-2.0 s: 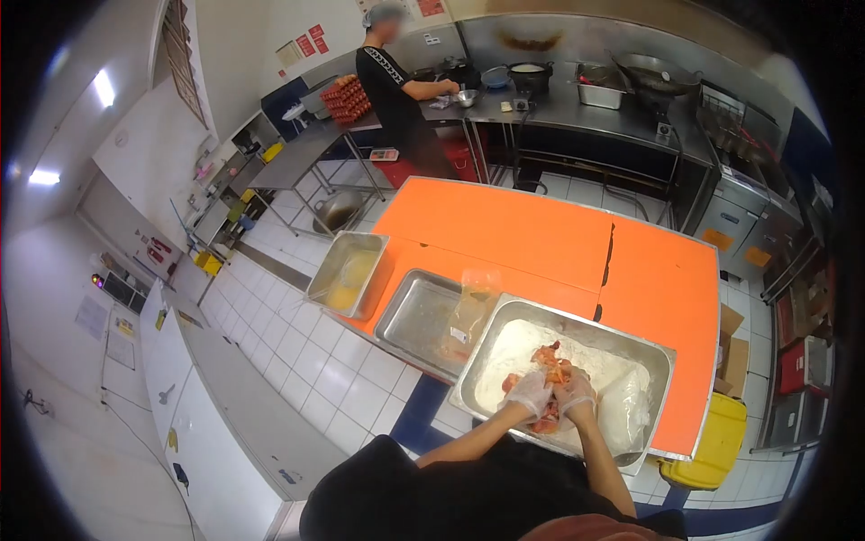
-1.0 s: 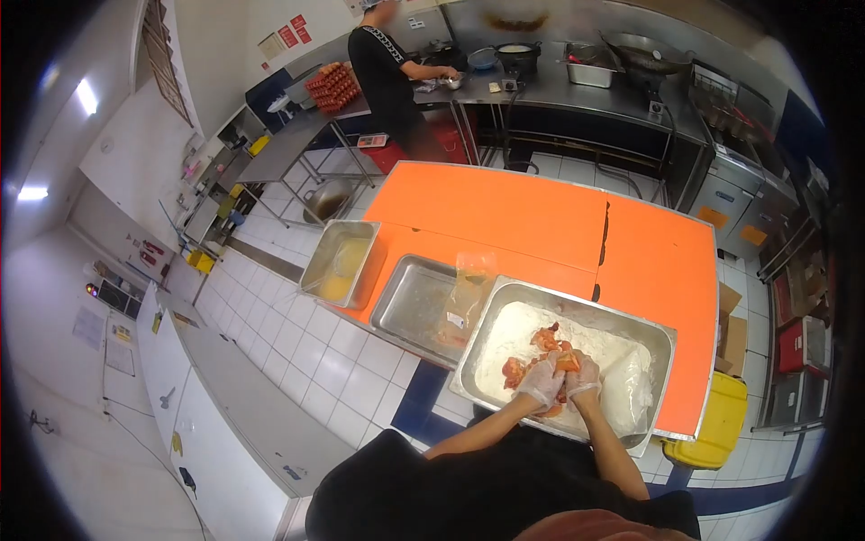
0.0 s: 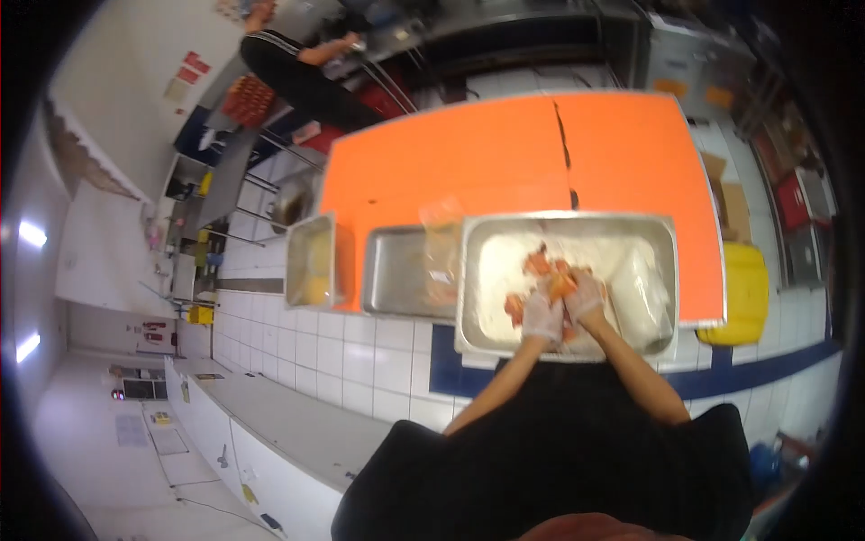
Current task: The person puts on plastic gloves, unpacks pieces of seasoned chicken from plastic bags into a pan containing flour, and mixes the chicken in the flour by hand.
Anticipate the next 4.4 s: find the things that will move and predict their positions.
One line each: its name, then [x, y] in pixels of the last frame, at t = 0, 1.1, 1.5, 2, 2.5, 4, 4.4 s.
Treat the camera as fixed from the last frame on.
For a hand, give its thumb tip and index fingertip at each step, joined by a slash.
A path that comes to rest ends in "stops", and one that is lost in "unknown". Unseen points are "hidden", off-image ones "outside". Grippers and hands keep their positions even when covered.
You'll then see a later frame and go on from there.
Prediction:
left hand: [557, 298]/[550, 278] [553, 293]/[547, 283] [555, 294]/[555, 286] [560, 291]/[557, 276] [565, 296]/[556, 279] [572, 287]/[576, 283] [529, 296]/[525, 282]
right hand: [561, 279]/[563, 271] [564, 284]/[559, 273] [564, 290]/[558, 286] [566, 283]/[565, 280] [575, 289]/[565, 284] [578, 277]/[568, 282] [564, 277]/[560, 272]

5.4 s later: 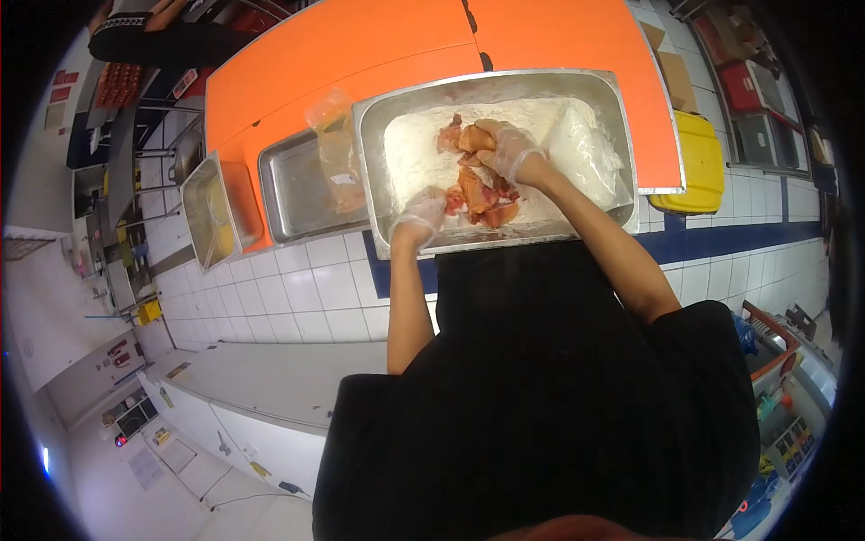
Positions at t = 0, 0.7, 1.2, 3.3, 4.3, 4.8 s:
pile of seasoned chicken pieces: [480, 176] [487, 160] [488, 158] [522, 152] [565, 163] [565, 163]
left hand: [443, 198]/[446, 201] [439, 188]/[434, 175] [464, 178]/[462, 166] [447, 156]/[445, 135] [598, 176]/[610, 162] [600, 207]/[606, 187]
right hand: [480, 154]/[479, 129] [479, 188]/[476, 180] [473, 169]/[476, 159] [437, 169]/[438, 139] [605, 190]/[606, 185] [616, 207]/[618, 207]

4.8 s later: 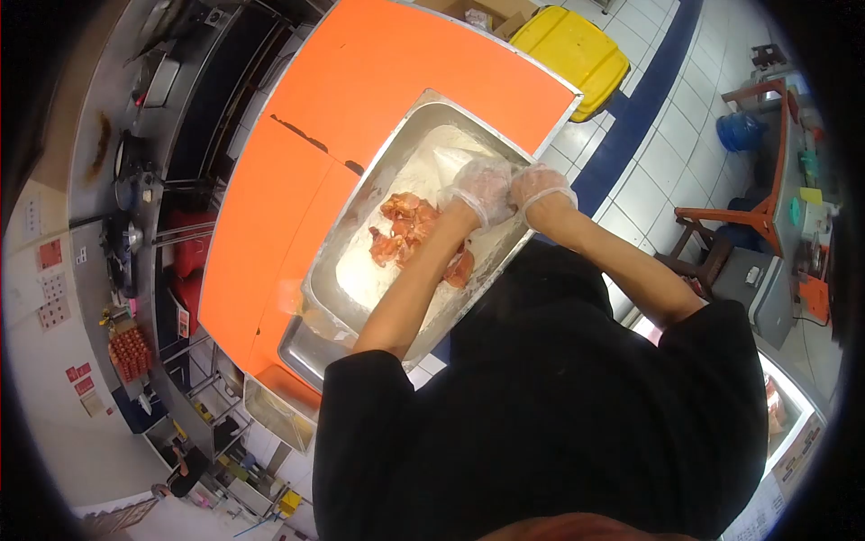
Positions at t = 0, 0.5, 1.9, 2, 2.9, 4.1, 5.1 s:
pile of seasoned chicken pieces: [414, 234] [414, 234] [428, 254] [431, 254] [419, 263] [438, 253] [425, 271]
clear plastic bag of flour: [466, 176] [445, 173] [385, 285] [385, 286] [391, 292] [396, 245] [465, 163]
left hand: [517, 203]/[508, 180] [466, 198]/[460, 193] [352, 310]/[370, 308] [351, 311]/[369, 307] [352, 324]/[381, 327] [356, 262]/[370, 272] [322, 205]/[342, 167]
right hand: [526, 193]/[529, 189] [497, 181]/[495, 171] [418, 223]/[419, 208] [427, 223]/[428, 216] [512, 201]/[508, 195] [473, 250]/[477, 247] [407, 235]/[411, 245]

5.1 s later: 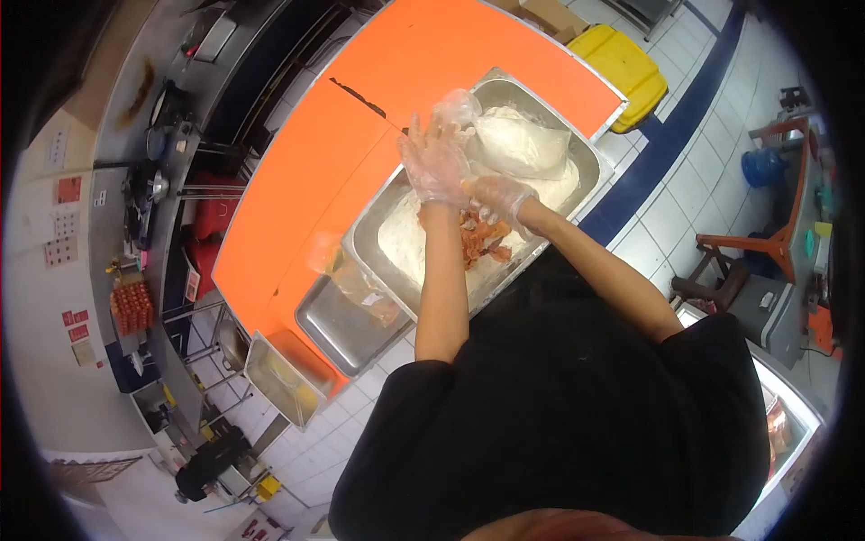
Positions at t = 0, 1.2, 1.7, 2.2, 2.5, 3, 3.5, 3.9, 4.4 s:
pile of seasoned chicken pieces: [480, 233] [480, 233] [480, 233] [480, 233] [480, 233] [480, 233] [445, 237] stops
left hand: [396, 140]/[416, 116] [423, 204]/[448, 184] [492, 172]/[512, 148] [528, 201]/[554, 159] [590, 257]/[636, 215] [422, 207]/[442, 145] [463, 200]/[475, 178] [403, 244]/[388, 204] [374, 243]/[362, 212]
right hand: [472, 186]/[472, 199] [517, 162]/[527, 154] [597, 242]/[602, 234] [720, 418]/[715, 413] [662, 307]/[649, 309] [507, 268]/[499, 258] [476, 193]/[469, 187] [454, 189]/[458, 176] [501, 127]/[503, 110]

